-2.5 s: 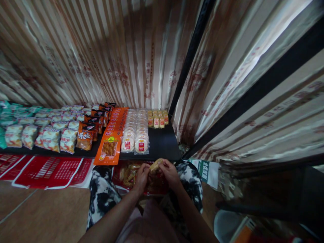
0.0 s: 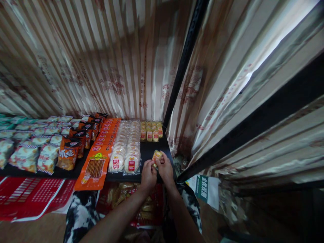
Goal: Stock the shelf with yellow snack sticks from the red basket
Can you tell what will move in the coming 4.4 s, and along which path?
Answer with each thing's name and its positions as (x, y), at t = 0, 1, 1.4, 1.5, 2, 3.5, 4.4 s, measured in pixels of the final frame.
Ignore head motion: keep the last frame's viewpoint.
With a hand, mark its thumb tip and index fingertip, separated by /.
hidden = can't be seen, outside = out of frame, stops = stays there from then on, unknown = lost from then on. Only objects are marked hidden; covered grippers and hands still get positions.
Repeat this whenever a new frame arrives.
yellow snack stick packet: (157, 158) (160, 148) (163, 145) (163, 145) (164, 139) (161, 135) (161, 135)
left hand: (153, 168)/(156, 163) (154, 153)/(155, 150) (156, 148)/(159, 147) (156, 149)/(158, 146) (157, 149)/(159, 142) (157, 150)/(157, 143) (158, 166)/(160, 160)

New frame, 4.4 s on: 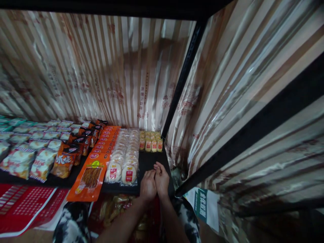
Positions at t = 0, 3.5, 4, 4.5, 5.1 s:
left hand: (155, 177)/(158, 171) (129, 212)/(128, 211) (126, 209)/(127, 212) (125, 215)/(126, 209) (124, 215)/(126, 209)

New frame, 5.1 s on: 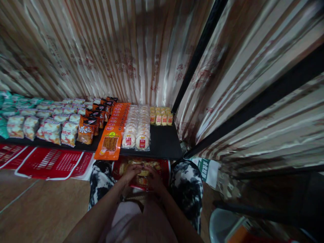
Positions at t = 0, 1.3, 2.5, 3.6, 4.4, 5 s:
yellow snack stick packet: hidden (146, 170) (156, 167) (164, 154) (162, 149) (162, 142)
left hand: (141, 171)/(142, 168) (140, 163)/(143, 167) (155, 172)/(154, 170) (156, 161)/(159, 154) (159, 156)/(160, 150) (160, 151)/(160, 142)
right hand: (149, 177)/(144, 169) (151, 169)/(150, 168) (159, 164)/(160, 159) (165, 156)/(165, 150) (165, 152)/(164, 145) (164, 145)/(164, 139)

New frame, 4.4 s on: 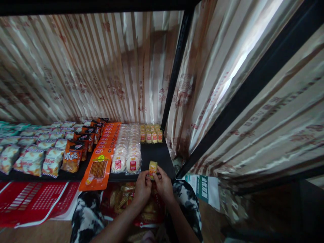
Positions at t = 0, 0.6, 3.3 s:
yellow snack stick packet: (152, 170) (152, 161) (143, 141)
left hand: (149, 178)/(150, 172) (151, 172)/(150, 162) (151, 153)/(150, 147)
right hand: (155, 173)/(155, 165) (154, 165)/(154, 159) (149, 151)/(147, 145)

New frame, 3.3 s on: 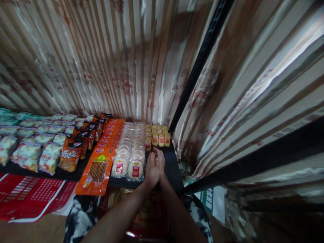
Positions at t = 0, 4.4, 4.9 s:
left hand: (157, 160)/(156, 152) (141, 205)/(139, 205) (139, 201)/(139, 206)

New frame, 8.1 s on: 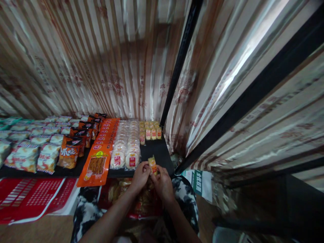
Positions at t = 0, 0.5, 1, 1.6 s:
yellow snack stick packet: (153, 166) (153, 156) (153, 146) (150, 140)
left hand: (150, 169)/(150, 164) (152, 162)/(152, 156) (153, 152)/(152, 149) (151, 146)/(151, 144)
right hand: (154, 172)/(154, 166) (155, 161)/(154, 157) (154, 152)/(153, 149) (152, 145)/(151, 142)

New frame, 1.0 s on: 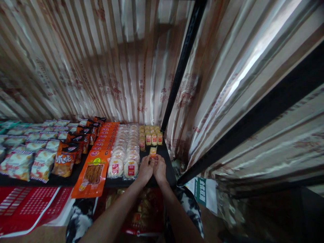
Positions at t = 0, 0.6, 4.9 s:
yellow snack stick packet: (153, 153) (150, 146) (148, 143)
left hand: (153, 160)/(153, 156) (152, 153)/(152, 151) (133, 207)/(134, 206)
right hand: (154, 159)/(153, 156) (153, 152)/(151, 149) (140, 207)/(140, 211)

